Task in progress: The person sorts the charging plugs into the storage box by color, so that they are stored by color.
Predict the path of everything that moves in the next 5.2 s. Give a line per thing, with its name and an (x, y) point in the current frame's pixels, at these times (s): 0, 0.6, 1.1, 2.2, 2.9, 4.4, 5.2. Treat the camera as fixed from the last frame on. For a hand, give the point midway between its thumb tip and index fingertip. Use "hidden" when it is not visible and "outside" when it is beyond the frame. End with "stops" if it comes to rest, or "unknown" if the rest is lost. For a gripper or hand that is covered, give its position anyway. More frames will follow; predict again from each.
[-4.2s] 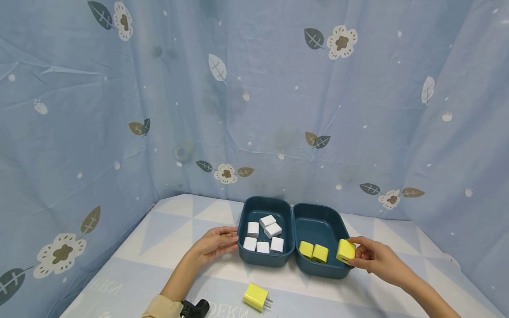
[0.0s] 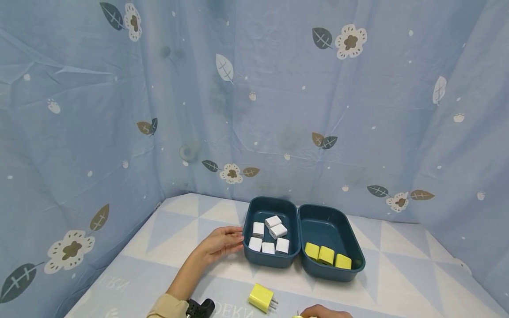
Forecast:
yellow charging plug: (299, 316) (329, 300) (344, 268) (345, 239) (338, 243) stops
right hand: outside (329, 301) (345, 269) (344, 241) (341, 241) (265, 294) (250, 303)

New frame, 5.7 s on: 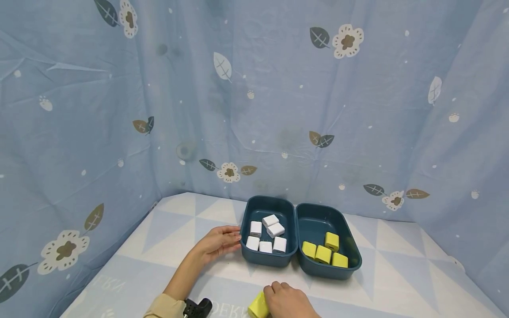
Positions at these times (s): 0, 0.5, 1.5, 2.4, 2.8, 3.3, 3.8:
yellow charging plug: (259, 306) (272, 309) (317, 285) (328, 239) (324, 233) (321, 232) (319, 233)
right hand: (262, 312) (274, 315) (317, 288) (329, 241) (324, 233) (321, 232) (320, 234)

